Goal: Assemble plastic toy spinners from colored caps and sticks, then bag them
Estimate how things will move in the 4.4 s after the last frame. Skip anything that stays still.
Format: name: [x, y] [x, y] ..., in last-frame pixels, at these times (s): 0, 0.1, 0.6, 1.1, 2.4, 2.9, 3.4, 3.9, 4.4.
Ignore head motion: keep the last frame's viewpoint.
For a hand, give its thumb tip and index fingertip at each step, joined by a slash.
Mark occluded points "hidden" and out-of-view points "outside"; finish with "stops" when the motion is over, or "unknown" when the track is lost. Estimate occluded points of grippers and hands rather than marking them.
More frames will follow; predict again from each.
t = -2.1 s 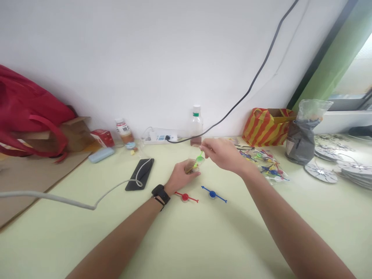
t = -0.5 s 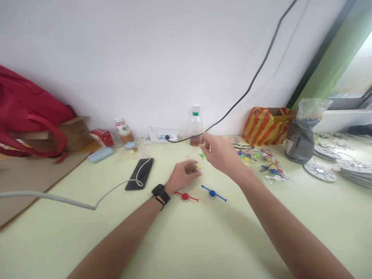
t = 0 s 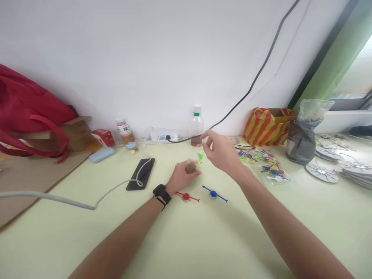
green plastic spinner: [201, 156] [201, 155] [193, 156] [193, 166] [190, 169] stops
blue plastic spinner: [213, 194] [213, 194] [213, 194] [213, 194] [199, 145] [197, 153] [196, 159] [197, 159] [197, 162]
right hand: [208, 144]/[203, 142] [209, 144]/[204, 141] [199, 148]/[197, 151] [201, 151]/[200, 155] [204, 139]/[204, 139] unknown

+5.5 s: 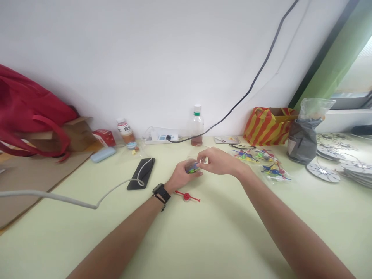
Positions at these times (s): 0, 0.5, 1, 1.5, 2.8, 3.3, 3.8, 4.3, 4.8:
clear plastic zip bag: [194, 167] [194, 167] [191, 164] [193, 166] [193, 163] [193, 164] [193, 165] [189, 170] [202, 158]
green plastic spinner: [192, 170] [191, 172] [188, 168] [189, 168] [192, 169] [191, 170] [191, 171] [186, 176] [201, 167]
red plastic spinner: [187, 196] [187, 196] [187, 196] hidden [193, 159] hidden hidden hidden hidden
left hand: [203, 174]/[202, 164] [204, 176]/[203, 166] [199, 171]/[197, 163] [200, 172]/[198, 162] [203, 168]/[199, 156] [198, 160]/[198, 159] [190, 155]/[189, 157] [196, 154]/[197, 155] [191, 141]/[187, 126]
right hand: [199, 166]/[199, 165] [202, 172]/[199, 171] [192, 189]/[201, 188] unknown

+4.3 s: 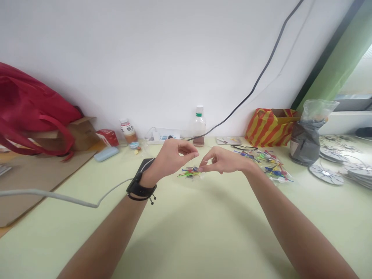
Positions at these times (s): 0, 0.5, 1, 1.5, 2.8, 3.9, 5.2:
clear plastic zip bag: [191, 170] [205, 158] [193, 156] [198, 175] [203, 199] [198, 192] [198, 198]
green plastic spinner: [189, 175] [204, 167] [191, 164] [193, 183] [195, 204] [191, 197] [191, 205]
left hand: [199, 154]/[199, 155] [193, 141]/[190, 126] [188, 137]/[184, 126] [192, 158]/[192, 156] [201, 182]/[200, 180] [192, 174]/[188, 170] [198, 178]/[198, 176]
right hand: [200, 172]/[202, 175] [212, 141]/[210, 140] [202, 144]/[200, 146] [205, 158]/[205, 157] [204, 177]/[206, 178] [211, 171]/[212, 170] [204, 177]/[202, 181]

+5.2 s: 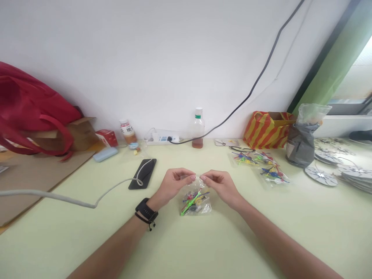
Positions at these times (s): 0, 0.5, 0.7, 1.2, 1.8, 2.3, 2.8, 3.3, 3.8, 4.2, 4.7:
clear plastic zip bag: [196, 198] [198, 195] [198, 194] [197, 190] [196, 188] [195, 189] [196, 192] [194, 190] [194, 197] [195, 201] [198, 199]
green plastic spinner: [189, 205] [192, 201] [192, 200] [190, 196] [190, 193] [189, 192] [189, 195] [188, 192] [187, 202] [188, 203] [191, 203]
left hand: [197, 178]/[196, 177] [192, 177]/[191, 176] [190, 175]/[190, 173] [190, 175]/[190, 171] [188, 174]/[189, 172] [191, 176]/[191, 174] [193, 178]/[193, 178] [191, 178]/[191, 176] [196, 181]/[196, 184] [199, 186]/[199, 187] [195, 182]/[191, 185]
right hand: [202, 178]/[201, 182] [206, 176]/[203, 175] [208, 175]/[204, 172] [207, 174]/[206, 173] [210, 174]/[206, 173] [205, 177]/[204, 174] [205, 176]/[204, 176] [206, 178]/[203, 177] [201, 181]/[200, 184] [200, 188]/[199, 191] [206, 183]/[205, 187]

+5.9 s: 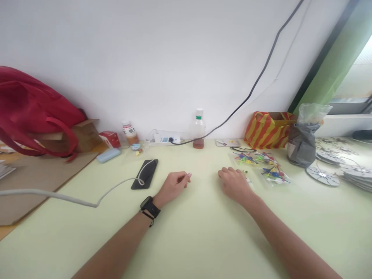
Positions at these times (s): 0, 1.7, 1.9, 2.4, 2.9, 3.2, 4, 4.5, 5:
clear plastic zip bag: [246, 179] [249, 171] [249, 171] [249, 171] [249, 174] [227, 177] [200, 168] [196, 165] [219, 148]
green plastic spinner: hidden [251, 167] [251, 167] [251, 167] hidden hidden [203, 163] [204, 170] [205, 177]
left hand: [192, 175]/[189, 185] [201, 152]/[207, 161] [199, 152]/[203, 162] [203, 163]/[203, 163] [200, 158]/[202, 164] [205, 166]/[204, 164] [194, 170]/[190, 163] [184, 161]/[185, 165] [186, 164]/[189, 167]
right hand: [229, 183]/[222, 181] [208, 183]/[203, 175] [208, 182]/[205, 172] [212, 180]/[207, 171] [251, 164]/[253, 163] [230, 171]/[231, 170] [207, 163]/[212, 168] [203, 153]/[201, 150] [232, 142]/[225, 138]

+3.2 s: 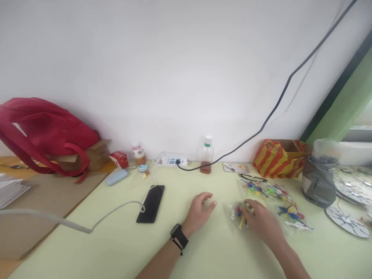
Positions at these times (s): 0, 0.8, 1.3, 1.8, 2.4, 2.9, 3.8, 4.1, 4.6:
clear plastic zip bag: [238, 215] [211, 206] [206, 203] [231, 186] [253, 198] stops
green plastic spinner: hidden [214, 199] [215, 208] [217, 216] stops
blue plastic spinner: hidden hidden hidden [196, 203] [186, 192] [189, 192] [197, 195] [198, 193] [189, 197]
left hand: [215, 204]/[214, 199] [205, 208]/[199, 196] [194, 195]/[194, 197] [195, 198]/[198, 200] [189, 194]/[188, 190] [194, 194]/[192, 192] [196, 200]/[198, 195] [199, 202]/[199, 202] [191, 198]/[193, 194]
right hand: [242, 209]/[243, 205] [219, 201]/[223, 206] [215, 191]/[212, 185] [245, 179]/[237, 173] [212, 192]/[208, 186] [204, 203]/[200, 200] [196, 201]/[198, 197] [200, 197]/[200, 197] [209, 224]/[205, 220]

